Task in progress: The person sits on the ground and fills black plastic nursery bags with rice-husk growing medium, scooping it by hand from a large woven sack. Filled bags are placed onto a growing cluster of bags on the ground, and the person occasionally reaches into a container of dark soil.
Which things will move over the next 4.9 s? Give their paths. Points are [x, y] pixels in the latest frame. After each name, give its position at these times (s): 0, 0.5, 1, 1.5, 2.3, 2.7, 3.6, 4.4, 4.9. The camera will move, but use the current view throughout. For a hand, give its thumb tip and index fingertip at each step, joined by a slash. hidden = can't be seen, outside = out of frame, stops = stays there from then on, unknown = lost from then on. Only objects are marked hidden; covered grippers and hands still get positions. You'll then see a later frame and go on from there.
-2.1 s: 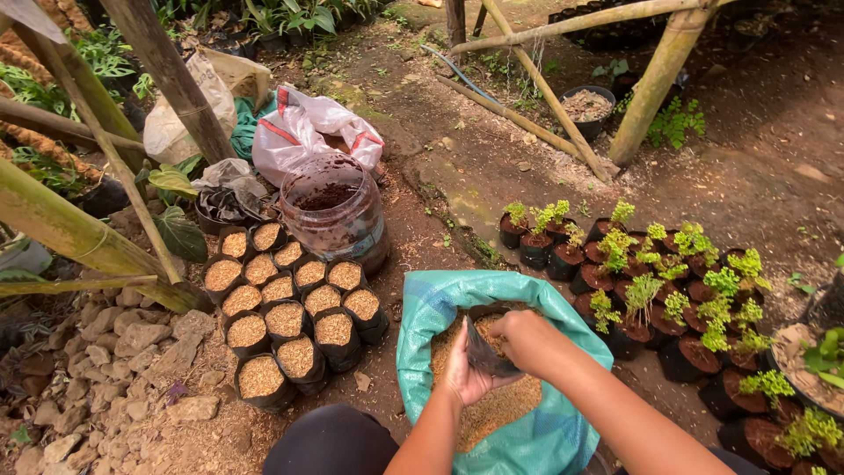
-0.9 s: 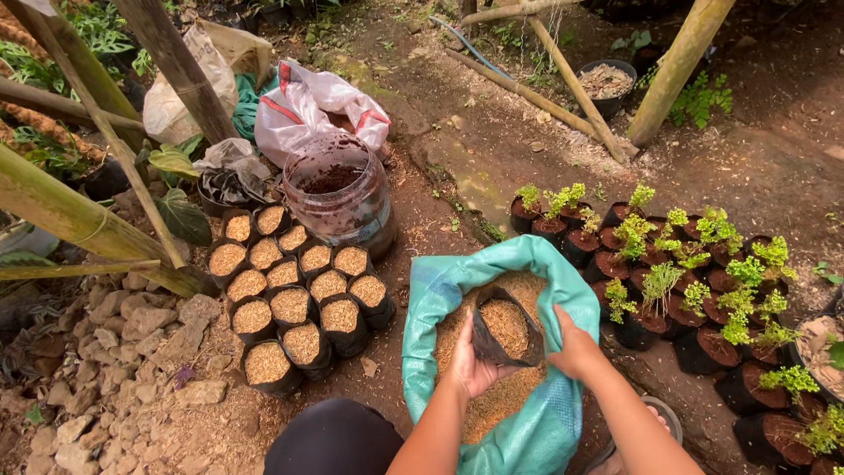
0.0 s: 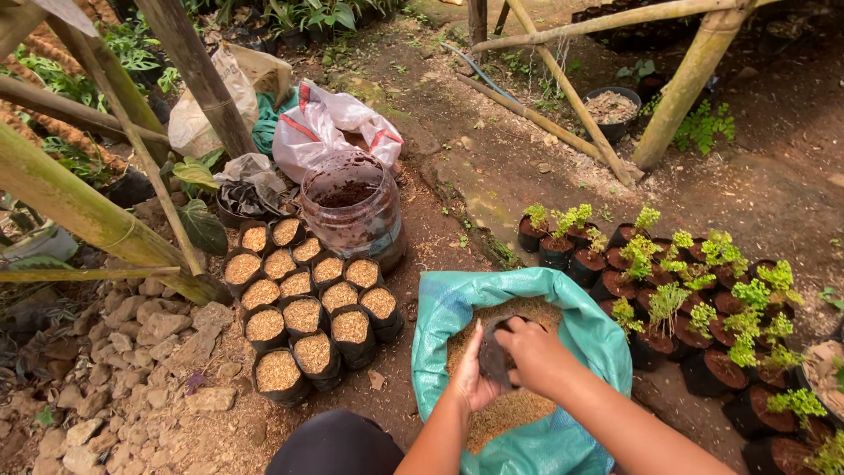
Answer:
black plastic nursery bag: [498, 354] [524, 320] [551, 295] [540, 313] [516, 343] [527, 339] [516, 335] [515, 341] [521, 342]
left hand: [476, 308]/[518, 315] [487, 272]/[525, 290] [510, 261]/[552, 274] [500, 276]/[542, 292] [468, 306]/[518, 316] [488, 305]/[533, 313] [473, 306]/[517, 315] [483, 313]/[523, 329] [494, 308]/[536, 325]
right hand: [509, 372]/[497, 342] [541, 298]/[546, 285] [552, 402]/[565, 351] [541, 340]/[544, 305] [483, 418]/[496, 384] [513, 437]/[512, 393] [511, 389]/[504, 363] [531, 345]/[514, 313] [537, 349]/[517, 316]

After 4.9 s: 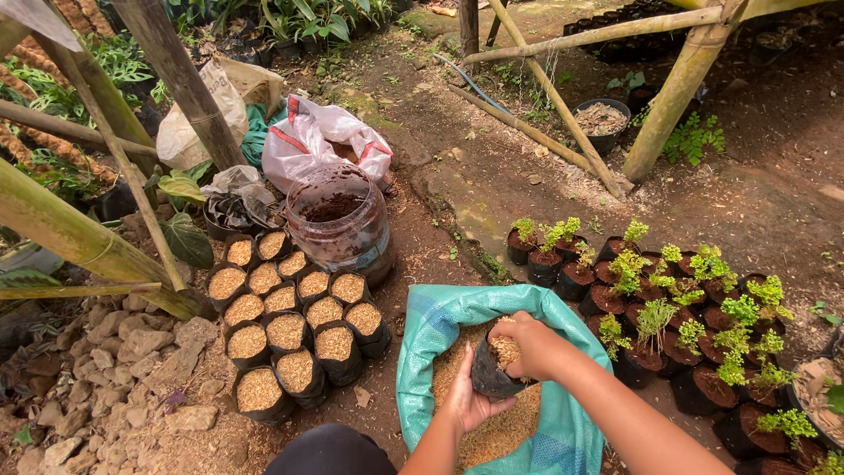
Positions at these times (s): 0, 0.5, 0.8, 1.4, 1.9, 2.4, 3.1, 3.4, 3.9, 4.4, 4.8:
right hand: [515, 374]/[495, 338] [503, 387]/[480, 348] [506, 380]/[486, 345] [526, 346]/[512, 336] [511, 364]/[496, 356] [550, 358]/[517, 347] [538, 364]/[546, 352] [520, 361]/[523, 353] [523, 367]/[508, 349] [505, 369]/[487, 354] [558, 333]/[549, 327]

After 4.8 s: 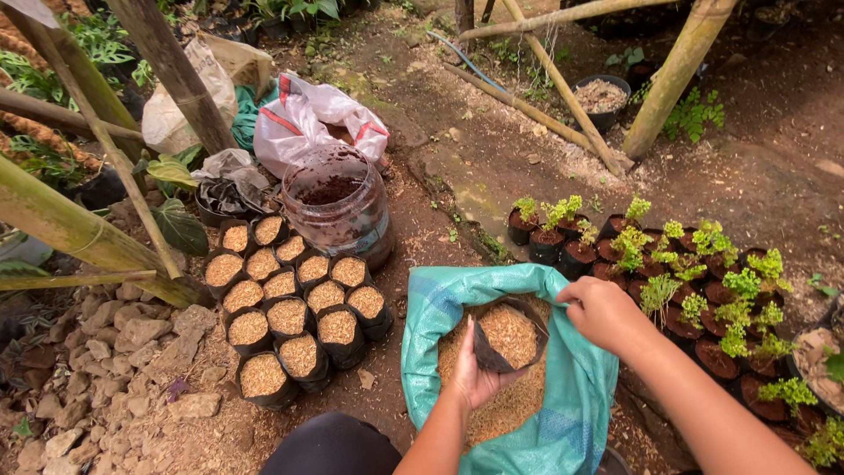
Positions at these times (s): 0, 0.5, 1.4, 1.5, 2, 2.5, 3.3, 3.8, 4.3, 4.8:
black plastic nursery bag: [508, 338] [490, 326] [491, 317] [492, 322] [476, 320] [486, 327] [507, 342] [508, 343] [501, 342] [501, 346]
left hand: [465, 307]/[515, 314] [449, 302]/[495, 304] [450, 290]/[497, 293] [450, 295]/[496, 298] [431, 293]/[481, 296] [442, 300]/[490, 299] [478, 303]/[526, 318] [479, 302]/[528, 322] [474, 296]/[516, 317] [471, 300]/[525, 321]
right hand: [569, 303]/[559, 298] [484, 411]/[490, 367] [457, 395]/[452, 365] [459, 397]/[453, 364] [471, 375]/[464, 343] [540, 331]/[532, 301] [527, 347]/[506, 315] [525, 353]/[497, 312] [513, 329]/[498, 319] [495, 329]/[485, 318]

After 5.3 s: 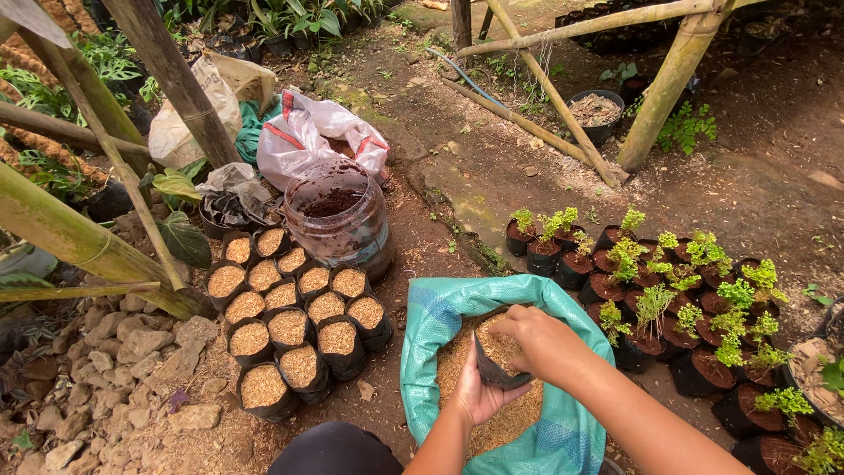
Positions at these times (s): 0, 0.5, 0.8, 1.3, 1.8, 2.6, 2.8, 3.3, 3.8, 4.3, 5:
black plastic nursery bag: [501, 354] [497, 358] [498, 357] [484, 337] [499, 347] [499, 357] [501, 353] [499, 359] [499, 358] [492, 344] [501, 339]
left hand: [468, 315]/[522, 337] [467, 315]/[522, 332] [464, 315]/[520, 336] [454, 316]/[511, 317] [463, 324]/[519, 324] [467, 314]/[506, 343] [465, 313]/[506, 345] [471, 316]/[519, 336] [465, 318]/[496, 343] [447, 317]/[484, 335] [441, 317]/[498, 324]
right hand: [522, 368]/[492, 332] [514, 363]/[485, 344] [509, 355]/[496, 348] [539, 326]/[536, 310] [523, 332]/[534, 327] [516, 350]/[491, 344] [511, 334]/[496, 328] [510, 361]/[495, 357] [507, 354]/[496, 347] [502, 333]/[529, 335] [542, 337]/[551, 336]

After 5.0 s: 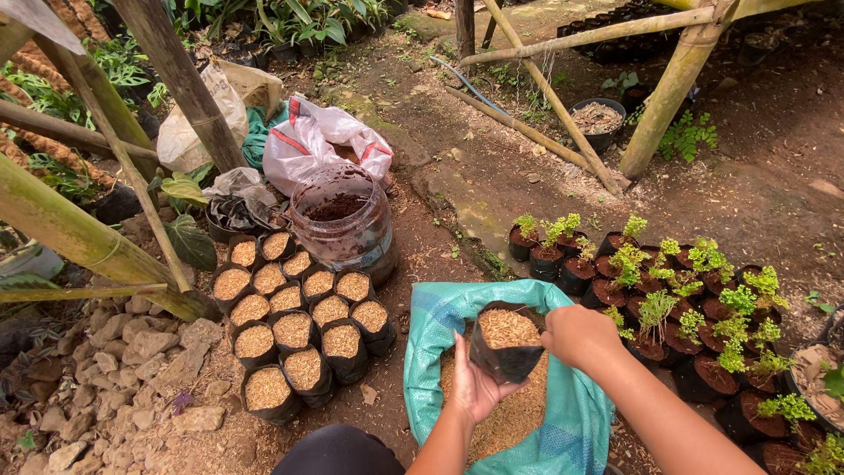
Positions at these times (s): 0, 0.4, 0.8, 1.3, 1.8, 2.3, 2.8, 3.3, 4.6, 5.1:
black plastic nursery bag: [508, 342] [526, 359] [522, 361] [524, 362] [531, 368] [520, 353] [517, 355] [524, 354] [524, 339] [529, 326]
left hand: [449, 319]/[505, 326] [483, 323]/[528, 334] [486, 320]/[538, 336] [489, 318]/[533, 333] [497, 322]/[541, 340] [483, 318]/[529, 329] [484, 320]/[521, 333] [487, 321]/[530, 331] [487, 314]/[522, 323] [492, 306]/[519, 313]
right hand: [548, 340]/[556, 339] [548, 326]/[554, 322] [528, 326]/[533, 321] [542, 339]/[510, 326] [517, 331]/[517, 322] [539, 317]/[545, 310] [526, 350]/[509, 340] [542, 324]/[538, 310] [561, 332]/[527, 315] [549, 317]/[511, 304]

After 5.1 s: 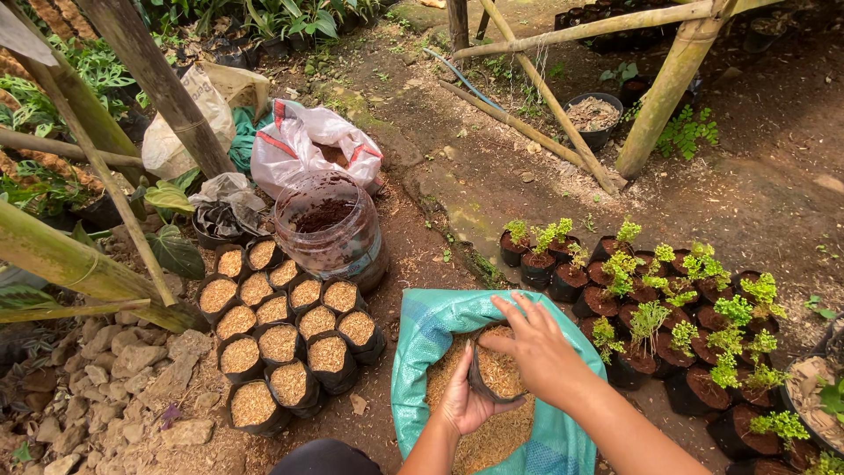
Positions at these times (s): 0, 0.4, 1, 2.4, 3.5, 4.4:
left hand: [461, 344]/[493, 345] [459, 327]/[487, 338] [449, 337]/[477, 343] [445, 341]/[494, 343] stops
right hand: [516, 360]/[478, 345] [518, 357]/[473, 339] [524, 372]/[478, 352] [529, 354]/[536, 350] [540, 353]/[512, 341] [526, 361]/[536, 361]

